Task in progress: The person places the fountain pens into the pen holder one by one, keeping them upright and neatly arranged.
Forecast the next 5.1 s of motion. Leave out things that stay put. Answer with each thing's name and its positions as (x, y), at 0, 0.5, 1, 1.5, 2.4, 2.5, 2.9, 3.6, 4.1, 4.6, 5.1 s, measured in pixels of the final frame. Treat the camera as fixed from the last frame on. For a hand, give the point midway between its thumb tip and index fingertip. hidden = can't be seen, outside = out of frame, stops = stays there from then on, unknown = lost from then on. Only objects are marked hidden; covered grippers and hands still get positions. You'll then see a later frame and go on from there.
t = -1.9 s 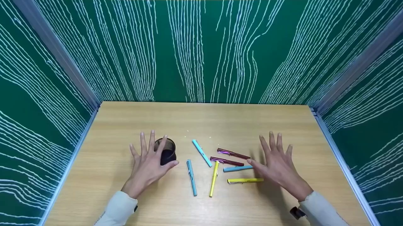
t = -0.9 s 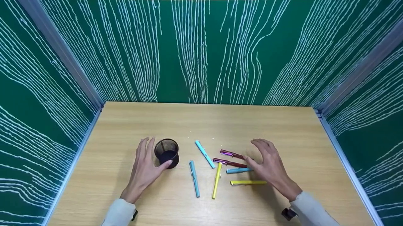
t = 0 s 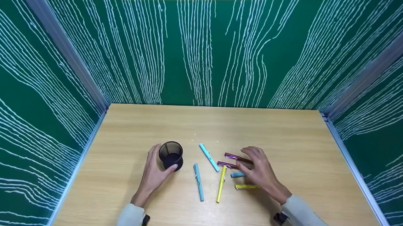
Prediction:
dark red fountain pen: (241, 159) (241, 159) (241, 159) (241, 158) (240, 158) (240, 158) (242, 156) (245, 152) (244, 150) (240, 148) (236, 144)
right hand: (247, 156) (245, 158) (247, 158) (246, 159) (244, 159) (244, 159) (246, 157) (250, 153) (249, 151) (245, 149) (241, 145)

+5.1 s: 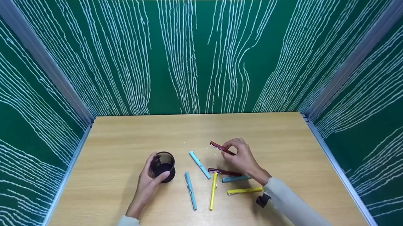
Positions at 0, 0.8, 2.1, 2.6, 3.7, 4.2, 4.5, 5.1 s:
dark red fountain pen: (224, 149) (220, 147) (203, 143) (193, 145) (176, 151) (169, 152) (165, 152) (166, 157)
right hand: (229, 150) (224, 148) (209, 144) (200, 147) (184, 153) (177, 154) (173, 154) (172, 158)

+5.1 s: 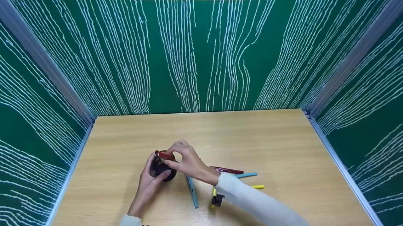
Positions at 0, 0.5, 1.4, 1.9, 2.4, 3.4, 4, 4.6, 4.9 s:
right hand: (172, 157) (169, 154) (177, 160) (181, 161) (182, 159) (210, 155) (223, 157) (227, 161) (230, 164)

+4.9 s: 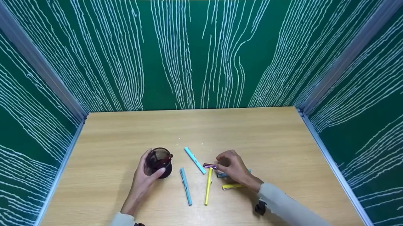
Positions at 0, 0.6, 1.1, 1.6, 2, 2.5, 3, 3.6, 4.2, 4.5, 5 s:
dark red fountain pen: (214, 166) (220, 165) (217, 166) (213, 165) (212, 162) (216, 156) (220, 157) (214, 154) (202, 151) (199, 149) (192, 147)
right hand: (224, 161) (222, 166) (222, 166) (222, 164) (223, 158) (227, 150) (227, 148) (224, 146) (216, 143) (212, 141) (207, 139)

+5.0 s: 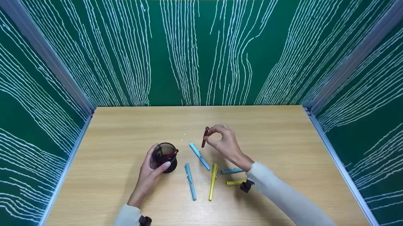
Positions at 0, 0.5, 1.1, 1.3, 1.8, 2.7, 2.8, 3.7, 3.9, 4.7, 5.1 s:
dark red fountain pen: (205, 137) (200, 136) (192, 136) (190, 136) (186, 134) (175, 144) (175, 145) (175, 150) (170, 152) stops
right hand: (213, 135) (208, 134) (201, 133) (199, 133) (195, 132) (185, 141) (185, 142) (185, 146) (186, 147) (207, 152) (217, 152)

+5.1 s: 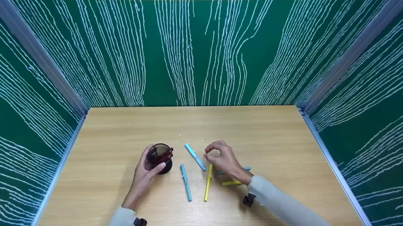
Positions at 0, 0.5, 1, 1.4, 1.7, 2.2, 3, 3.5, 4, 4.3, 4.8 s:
blue fountain pen: (246, 169) (246, 169) (246, 169) (246, 169) (246, 169) (246, 169) (232, 170) (232, 170) (231, 169) (231, 165) (234, 161)
right hand: (213, 152) (219, 157) (226, 162) (229, 166) (230, 168) (232, 170) (235, 170) (236, 170) (235, 169) (237, 165) (239, 160)

